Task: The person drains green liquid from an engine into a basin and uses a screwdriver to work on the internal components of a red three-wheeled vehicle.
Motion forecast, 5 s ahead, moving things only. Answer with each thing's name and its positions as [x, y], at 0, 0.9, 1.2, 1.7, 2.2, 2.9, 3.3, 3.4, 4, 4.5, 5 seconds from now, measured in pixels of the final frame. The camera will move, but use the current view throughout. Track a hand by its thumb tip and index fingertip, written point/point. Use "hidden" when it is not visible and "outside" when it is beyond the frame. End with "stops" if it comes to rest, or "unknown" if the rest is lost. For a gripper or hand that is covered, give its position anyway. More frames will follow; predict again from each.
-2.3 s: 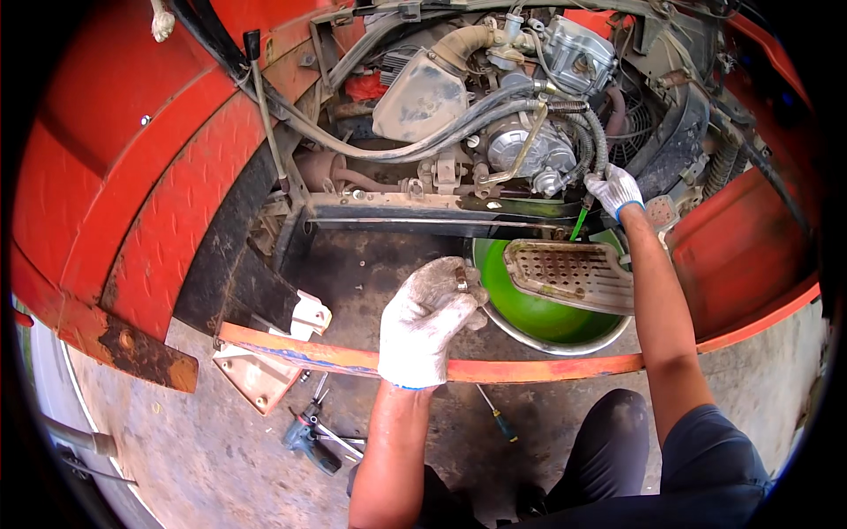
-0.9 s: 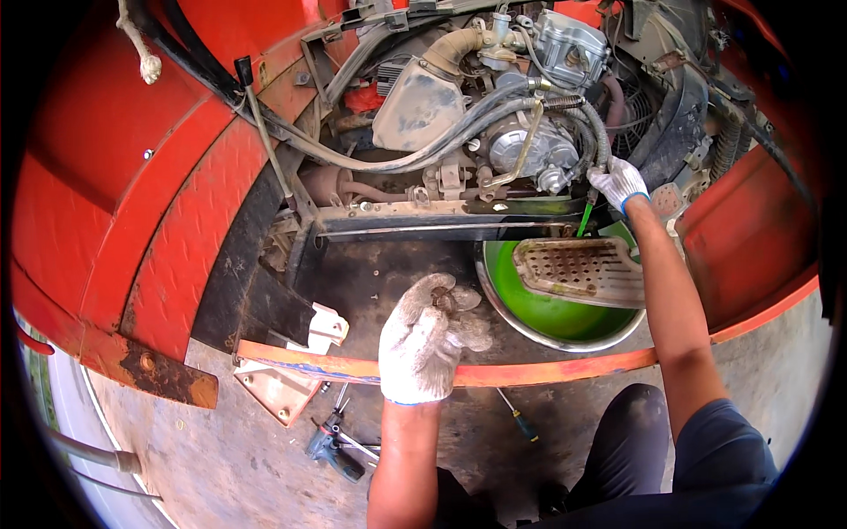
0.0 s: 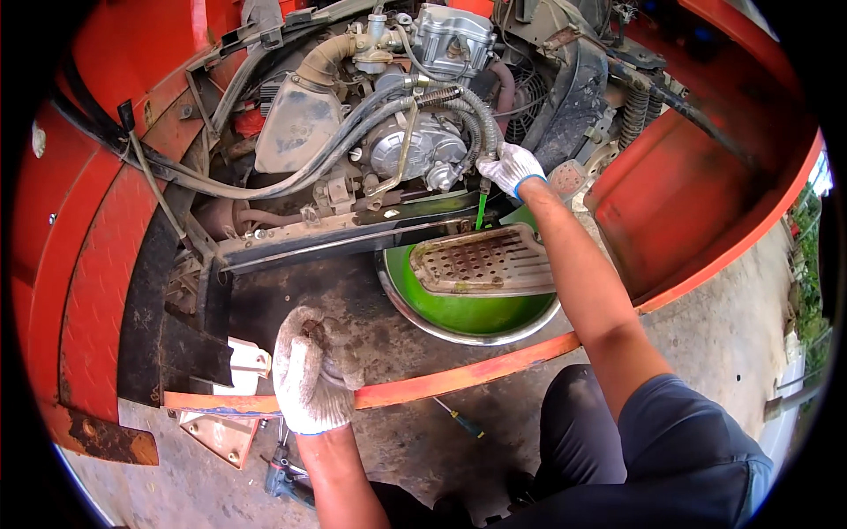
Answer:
small metal hose clamp: [315, 331] [321, 323] [319, 319] [315, 314] [312, 308] [320, 314] stops
left hand: [295, 335]/[297, 308] [319, 331]/[314, 298] [332, 327]/[324, 301] [332, 327]/[331, 300] [318, 321]/[301, 289] [315, 321]/[304, 290] stops

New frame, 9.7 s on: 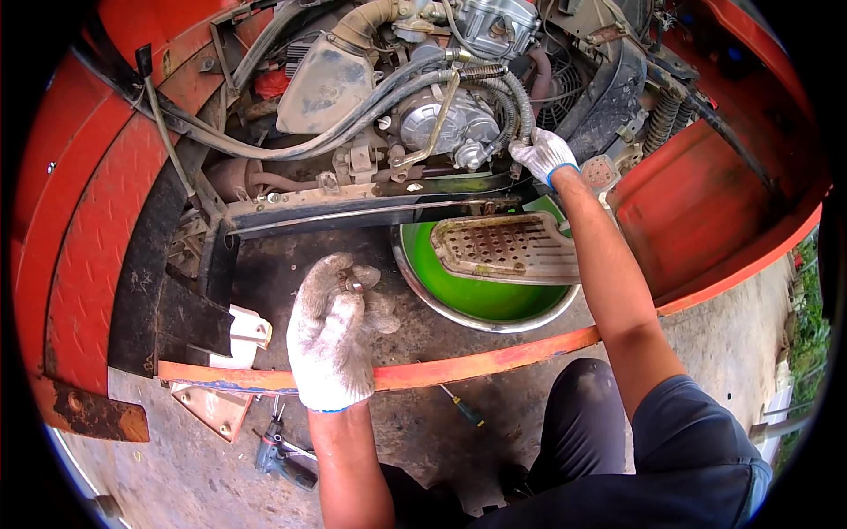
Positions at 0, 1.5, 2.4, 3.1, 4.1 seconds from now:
small metal hose clamp: [353, 284] [354, 273] [361, 281] hidden [329, 275]
teal-handled screwdriver: [459, 403] [459, 403] [452, 396] [466, 405] [457, 322]
left hand: [350, 292]/[340, 256] [350, 284]/[350, 250] [357, 298]/[359, 253] [332, 284]/[350, 244] [315, 280]/[331, 253]
right hand: [513, 142]/[523, 144] [529, 140]/[523, 141] [455, 415]/[464, 396] [489, 430]/[482, 412] [489, 403]/[491, 371]

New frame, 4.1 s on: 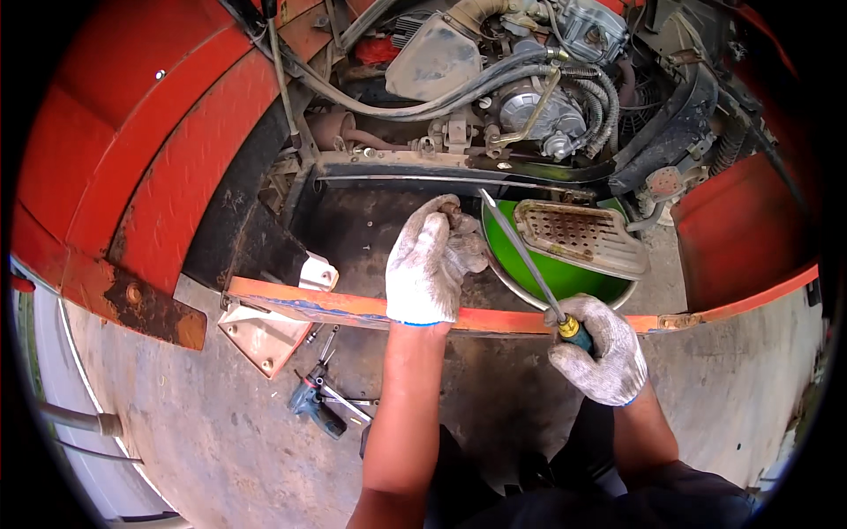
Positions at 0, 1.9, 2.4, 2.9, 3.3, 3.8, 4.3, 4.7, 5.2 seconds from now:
small metal hose clamp: [451, 213] hidden hidden [459, 232] [458, 237] [457, 236] [439, 251] [435, 252] [442, 262]
teal-handled screwdriver: [543, 286] hidden [489, 383] stops
black and yellow screwdriver: hidden [575, 435] [648, 397] [588, 246] [571, 262] [570, 258] [555, 261] [548, 264] [554, 258]
right hand: [560, 359]/[567, 330] [585, 457]/[583, 454] [684, 430]/[686, 402] [660, 285]/[652, 256] [632, 288]/[629, 256] [639, 273]/[624, 250] [621, 275]/[608, 253] [613, 277]/[601, 257] [624, 257]/[615, 238]

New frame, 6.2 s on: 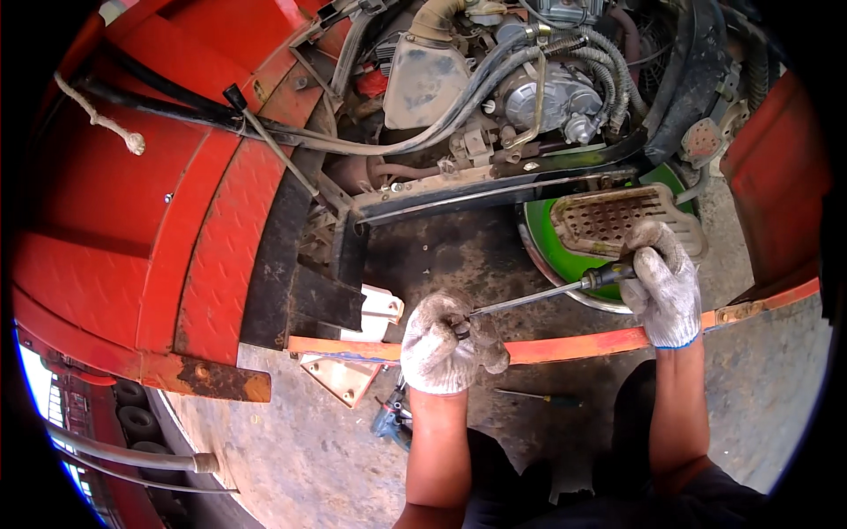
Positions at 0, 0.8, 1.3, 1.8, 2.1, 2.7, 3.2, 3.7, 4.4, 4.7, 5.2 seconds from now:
small metal hose clamp: [459, 328] [462, 327] [456, 324] [451, 313] [434, 322] [447, 340] [450, 329] [455, 279] [435, 275] [454, 283] [554, 298]
black and yellow screwdriver: [569, 287] [575, 288] [566, 289] [568, 284] [552, 292] [563, 295] [561, 293] [577, 273] [591, 254] [611, 291] [602, 300]
left hand: [426, 335]/[450, 306] [432, 336]/[449, 309] [421, 332]/[453, 302] [423, 326]/[448, 285] [411, 337]/[431, 297] [414, 342]/[431, 316] [420, 344]/[437, 305] [443, 283]/[432, 253] [426, 285]/[429, 250] [445, 294]/[452, 249] [545, 312]/[534, 263]
right hand: [645, 251]/[636, 239] [650, 251]/[643, 237] [631, 257]/[633, 247] [627, 254]/[627, 252] [622, 279]/[621, 260] [631, 262]/[622, 252] [633, 257]/[628, 250] [665, 246]/[655, 244] [677, 240]/[665, 232] [689, 243]/[672, 232] [558, 331]/[572, 285]

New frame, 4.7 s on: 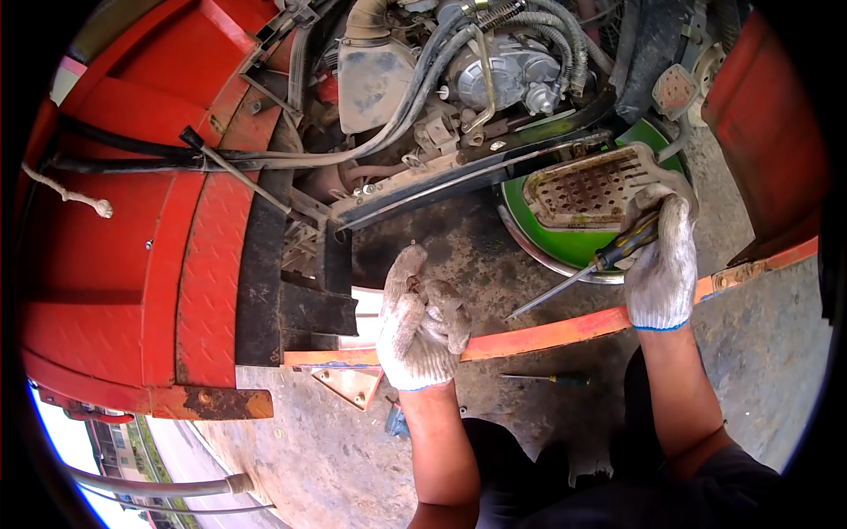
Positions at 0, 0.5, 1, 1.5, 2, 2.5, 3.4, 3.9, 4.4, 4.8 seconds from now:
gray ribbed coolant hose: [577, 37] [577, 37] [577, 37] [577, 37] [577, 37] [577, 37] [577, 37] [577, 37] [577, 37] [575, 19]
small metal hose clamp: [414, 284] [521, 287] [530, 290] [543, 280] [543, 277] [525, 287] hidden hidden hidden hidden
black and yellow screwdriver: [588, 270] [571, 286] [547, 291] [549, 292] [537, 294] [560, 297] hidden hidden hidden [708, 363]
left hand: [404, 298]/[409, 250] [517, 301]/[495, 252] [484, 299]/[440, 239] [535, 294]/[527, 265] [531, 305]/[530, 286] [517, 301]/[505, 286] [503, 296]/[493, 283] [509, 278]/[497, 270] [536, 269]/[518, 266] [550, 103]/[546, 105]
right hand: [669, 206]/[649, 196] [529, 321]/[536, 271] [531, 305]/[530, 277] [548, 294]/[544, 261] [546, 291]/[544, 263] [536, 304]/[533, 277] [688, 353]/[688, 348] [675, 360]/[671, 355] [669, 373]/[665, 364] [577, 79]/[595, 69]

